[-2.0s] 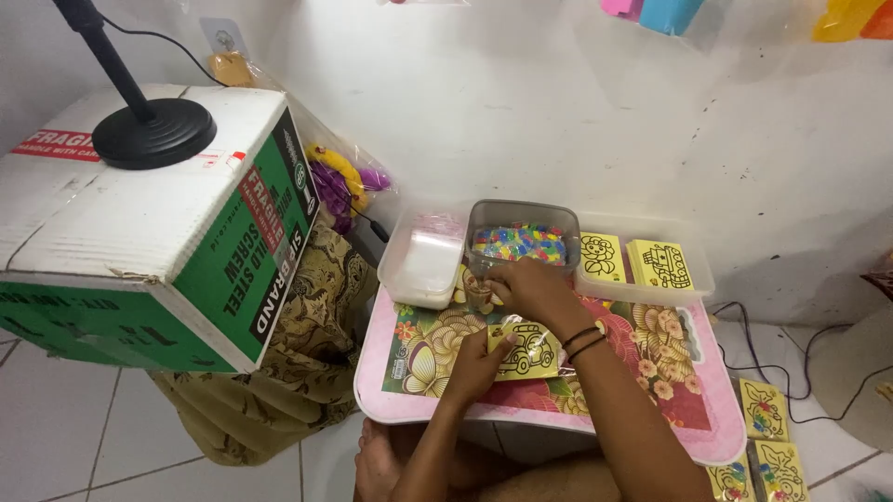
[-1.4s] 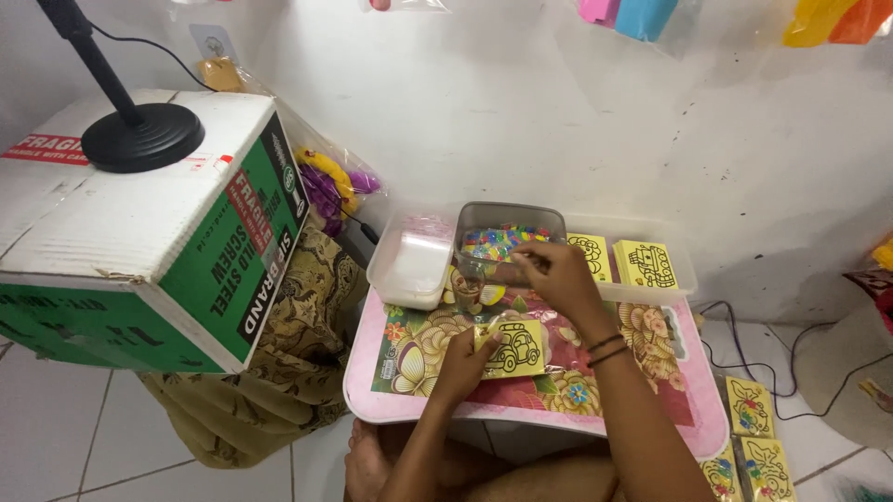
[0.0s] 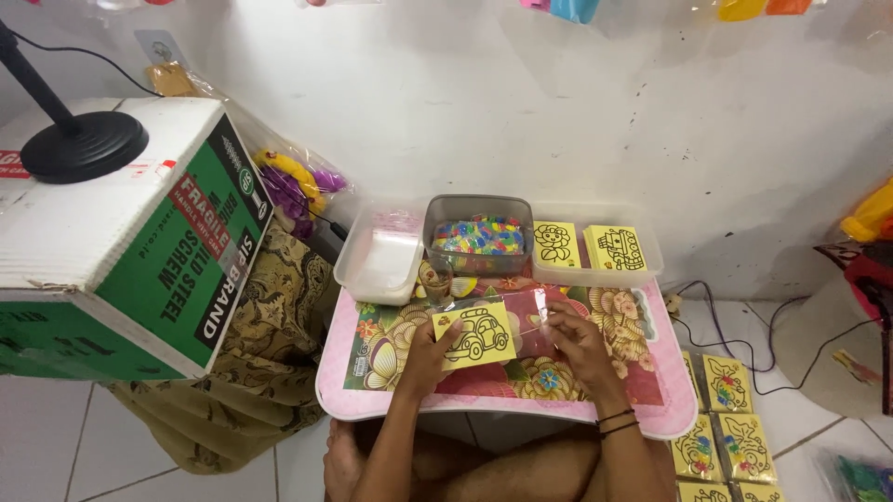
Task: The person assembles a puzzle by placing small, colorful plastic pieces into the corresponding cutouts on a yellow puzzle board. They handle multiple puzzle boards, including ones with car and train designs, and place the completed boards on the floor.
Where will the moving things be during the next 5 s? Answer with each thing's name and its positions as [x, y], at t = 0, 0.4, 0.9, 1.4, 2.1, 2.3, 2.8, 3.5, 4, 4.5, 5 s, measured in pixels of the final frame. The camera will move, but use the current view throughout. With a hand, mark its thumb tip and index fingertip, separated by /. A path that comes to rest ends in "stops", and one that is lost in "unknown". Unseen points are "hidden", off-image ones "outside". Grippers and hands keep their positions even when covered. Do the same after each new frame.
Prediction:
left hand: [459, 321]/[456, 332] [466, 329]/[460, 328] [473, 344]/[463, 329] [477, 358]/[468, 331] [475, 349]/[464, 323] [474, 349]/[465, 321] [472, 358]/[458, 307] [469, 353]/[457, 306] [468, 356]/[459, 307] [471, 360]/[467, 314] [473, 356]/[468, 318]
right hand: [543, 330]/[539, 331] [516, 345]/[514, 338] [506, 359]/[502, 353] [509, 358]/[507, 354] [526, 346]/[509, 351] [529, 343]/[508, 352] [532, 337]/[508, 340] [545, 333]/[516, 339] [534, 335]/[513, 343] [505, 362]/[501, 339] [502, 344]/[502, 332]

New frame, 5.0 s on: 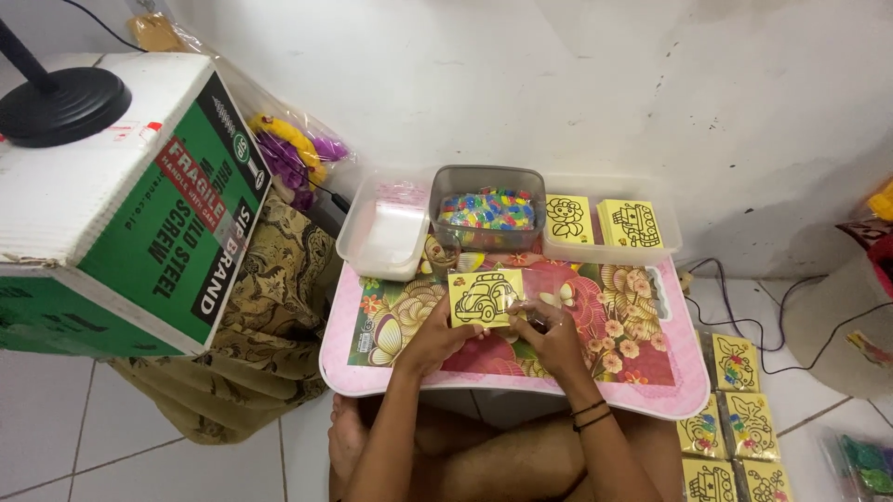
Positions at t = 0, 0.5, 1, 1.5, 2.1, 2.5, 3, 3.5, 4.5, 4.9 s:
left hand: [478, 333]/[473, 295] [475, 331]/[469, 294] [478, 333]/[477, 299] [476, 325]/[468, 287] [478, 320]/[466, 279] [478, 324]/[466, 281] [479, 324]/[466, 279] [476, 326]/[467, 284] [470, 313]/[472, 291] [468, 313]/[471, 293]
right hand: [508, 322]/[509, 309] [506, 333]/[507, 308] [508, 331]/[511, 315] [512, 329]/[514, 315] [510, 333]/[511, 318] [510, 334]/[508, 317] [525, 321]/[533, 285] [526, 322]/[530, 289] [534, 317]/[540, 285] [588, 301]/[568, 293]

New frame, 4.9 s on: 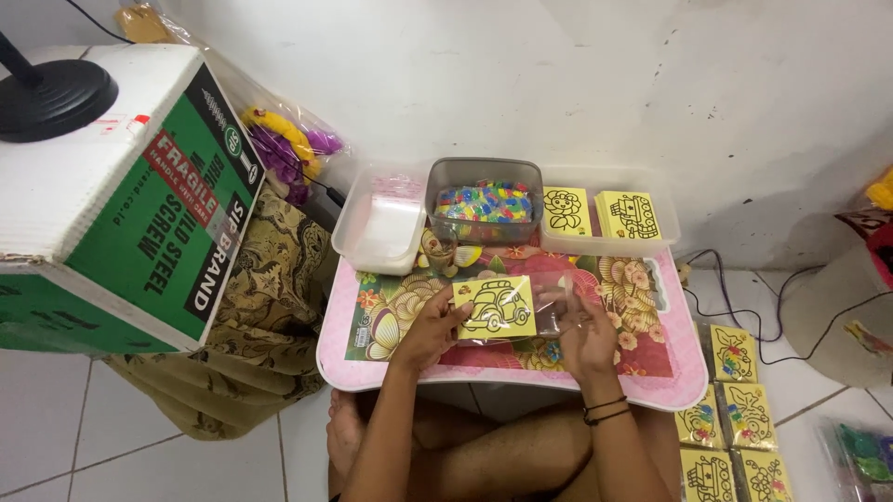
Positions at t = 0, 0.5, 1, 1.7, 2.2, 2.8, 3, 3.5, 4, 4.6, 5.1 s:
small strip of colorful plastic pieces: hidden hidden hidden hidden hidden hidden hidden hidden [503, 192] [585, 282] [553, 298]
right hand: [587, 295]/[566, 287] [529, 315]/[531, 305] [538, 318]/[541, 307] [524, 323]/[526, 307] [560, 289]/[555, 280] [514, 207]/[501, 197] [487, 195]/[476, 191] [485, 198]/[481, 201] [495, 205]/[510, 195] [582, 287]/[576, 269] [555, 301]/[557, 269]

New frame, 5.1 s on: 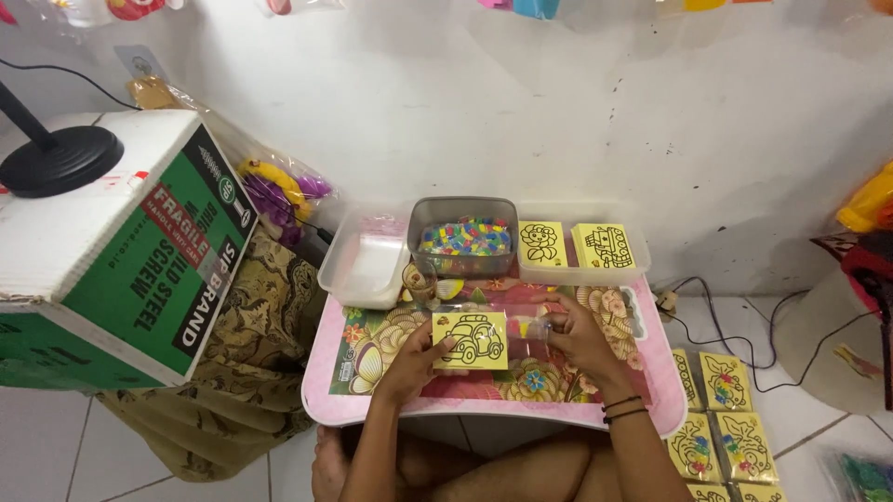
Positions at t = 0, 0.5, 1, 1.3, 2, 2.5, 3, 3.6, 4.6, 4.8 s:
small strip of colorful plastic pieces: [530, 328] [498, 327] [472, 335] [472, 338] [471, 329] [470, 326] [473, 320] stops
right hand: [532, 331]/[534, 300] [507, 327]/[508, 298] [477, 336]/[484, 327] [474, 340]/[482, 331] [505, 323]/[514, 330] [479, 337]/[475, 311] [485, 328]/[484, 312] [488, 329]/[486, 315] stops

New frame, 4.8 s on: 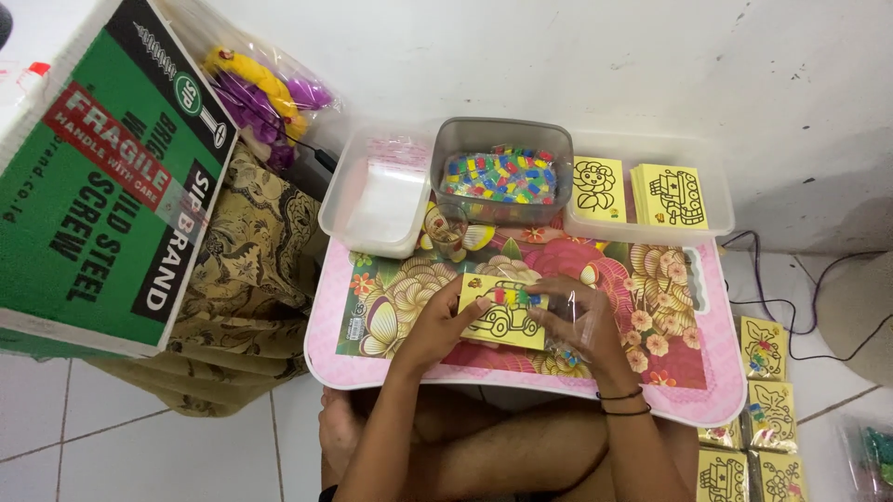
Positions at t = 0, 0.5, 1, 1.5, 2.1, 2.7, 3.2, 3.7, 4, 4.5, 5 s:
small strip of colorful plastic pieces: [518, 297] [583, 283] [627, 280] [568, 280] [550, 291] [558, 302] [560, 313] [576, 311] [626, 309] [610, 330] [561, 331]
right hand: [528, 318]/[529, 295] [599, 304]/[603, 273] [610, 292]/[623, 284] [564, 293]/[555, 287] [552, 301]/[546, 293] [556, 309]/[557, 287] [557, 319]/[560, 295] [573, 320]/[577, 284] [637, 299]/[631, 290] [614, 320]/[607, 315] [565, 321]/[563, 297]

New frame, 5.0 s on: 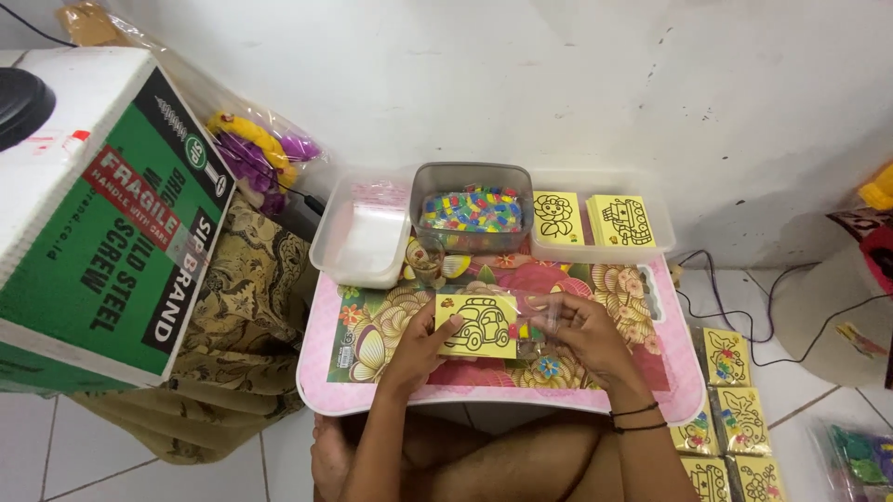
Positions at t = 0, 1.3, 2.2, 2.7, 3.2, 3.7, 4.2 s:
small strip of colorful plastic pieces: [532, 332] [479, 333] [486, 335] [483, 330] [482, 327] stops
left hand: [459, 313]/[460, 303] [460, 318]/[460, 304] [468, 330]/[465, 306] [467, 326]/[465, 296] [465, 324]/[464, 297] stops
right hand: [534, 322]/[532, 303] [495, 336]/[497, 309] [539, 224]/[533, 216] [469, 222]/[453, 224] [458, 260]/[439, 257] [486, 231]/[491, 217] [519, 339]/[565, 279]

